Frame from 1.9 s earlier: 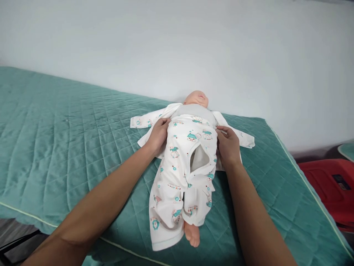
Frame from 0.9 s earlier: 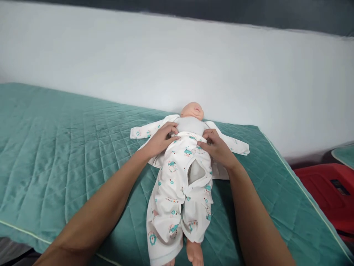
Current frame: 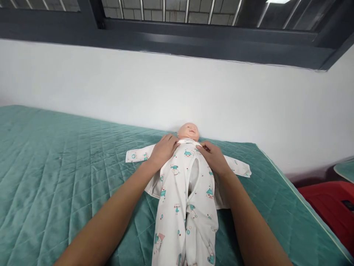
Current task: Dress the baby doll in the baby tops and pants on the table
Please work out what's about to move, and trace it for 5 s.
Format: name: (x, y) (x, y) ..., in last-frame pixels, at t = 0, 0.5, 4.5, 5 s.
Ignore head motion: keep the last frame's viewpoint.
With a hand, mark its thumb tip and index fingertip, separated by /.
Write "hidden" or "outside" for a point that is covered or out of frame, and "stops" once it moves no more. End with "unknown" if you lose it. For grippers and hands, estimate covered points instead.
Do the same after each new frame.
right hand: (197, 146)/(200, 151) (199, 142)/(201, 147) (201, 166)/(203, 170) (201, 164)/(200, 166)

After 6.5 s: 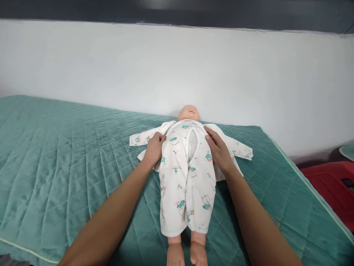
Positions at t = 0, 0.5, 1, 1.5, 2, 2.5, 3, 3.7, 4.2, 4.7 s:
white patterned baby pants: (187, 173) (188, 174) (188, 175) (188, 174) (186, 171) (185, 178) (185, 173) (184, 180) (186, 178) (184, 182)
left hand: (165, 136)/(163, 141) (167, 137)/(166, 140) (163, 136)/(162, 139) (163, 140)/(165, 142) (162, 136)/(165, 137) (157, 232)/(162, 224) (173, 240)/(177, 237) (165, 247)/(169, 251) (154, 237)/(161, 236) (162, 256)/(166, 256)
right hand: (206, 135)/(204, 126) (200, 125)/(201, 129) (204, 125)/(204, 129) (203, 124)/(202, 125) (198, 133)/(194, 125) (200, 232)/(198, 216) (185, 226)/(183, 229) (181, 237)/(181, 238) (191, 254)/outside (181, 246)/(176, 243)

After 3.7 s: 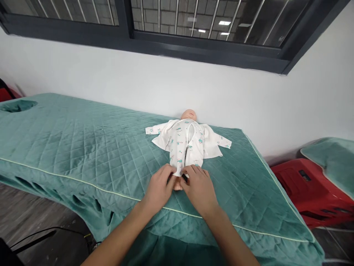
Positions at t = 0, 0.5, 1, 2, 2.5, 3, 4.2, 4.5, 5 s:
white patterned baby pants: (186, 146) (186, 147) (185, 147) (188, 149) (188, 148) (189, 147) (187, 153) stops
left hand: (175, 174)/(177, 176) (167, 178)/(171, 177) (173, 180)/(175, 181) (172, 182)/(176, 178) (187, 175)/(191, 173) (194, 173)/(195, 174) (185, 189)/(191, 187) (170, 192)/(179, 182) (170, 181)/(172, 183)
right hand: (183, 176)/(182, 176) (187, 182)/(186, 186) (182, 182)/(179, 180) (202, 184)/(196, 177) (197, 179)/(195, 178) (202, 177)/(199, 177) (200, 197)/(200, 201) (201, 199)/(201, 196) (184, 183)/(178, 178)

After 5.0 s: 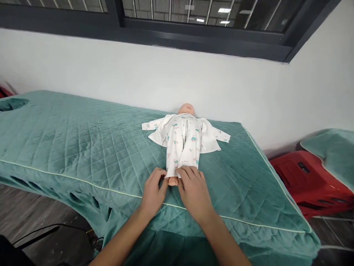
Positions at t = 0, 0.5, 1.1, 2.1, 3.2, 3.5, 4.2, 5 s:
left hand: (167, 177)/(169, 178) (161, 183)/(163, 184) (155, 168)/(163, 158) (178, 149)/(180, 143) (154, 138)/(152, 138) (160, 128)/(157, 133) (186, 110)/(186, 112) (184, 114)/(186, 115)
right hand: (180, 178)/(175, 173) (179, 180)/(172, 177) (198, 172)/(191, 168) (196, 153)/(195, 154) (214, 147)/(218, 149) (221, 138)/(223, 141) (190, 111)/(196, 117) (192, 113)/(192, 116)

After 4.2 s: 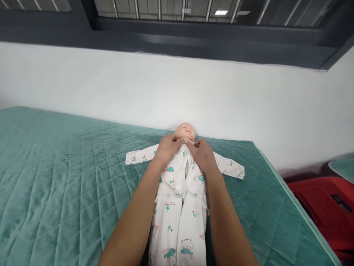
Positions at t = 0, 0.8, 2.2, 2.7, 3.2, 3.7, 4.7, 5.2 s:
left hand: (181, 138)/(182, 140) (179, 143)/(181, 144) (185, 142)/(186, 142) (185, 143)/(187, 144) (186, 142)/(188, 142) (184, 145)/(188, 141) (181, 154)/(183, 159) (183, 159)/(182, 158)
right hand: (187, 141)/(195, 146) (189, 142)/(190, 146) (188, 145)/(187, 142) (184, 149)/(187, 144) (183, 150)/(188, 144) (183, 151)/(188, 142) (184, 163)/(190, 163) (188, 163)/(190, 161)

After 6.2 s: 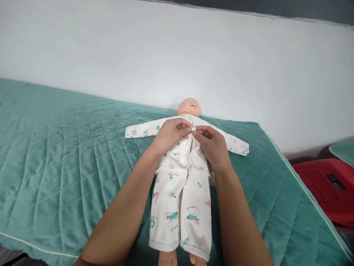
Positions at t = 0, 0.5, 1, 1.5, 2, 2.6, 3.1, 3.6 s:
left hand: (193, 128)/(193, 130) (192, 130)/(194, 125) (191, 130)/(195, 127) (186, 132)/(190, 127) (189, 134)/(187, 138) (189, 147)/(184, 148) (191, 146)/(191, 146) (192, 146)/(190, 147)
right hand: (192, 131)/(194, 129) (189, 136)/(193, 130) (189, 139)/(191, 128) (188, 138)/(191, 129) (189, 144)/(196, 142) (195, 144)/(200, 152) (192, 143)/(194, 148) (193, 141)/(192, 149)

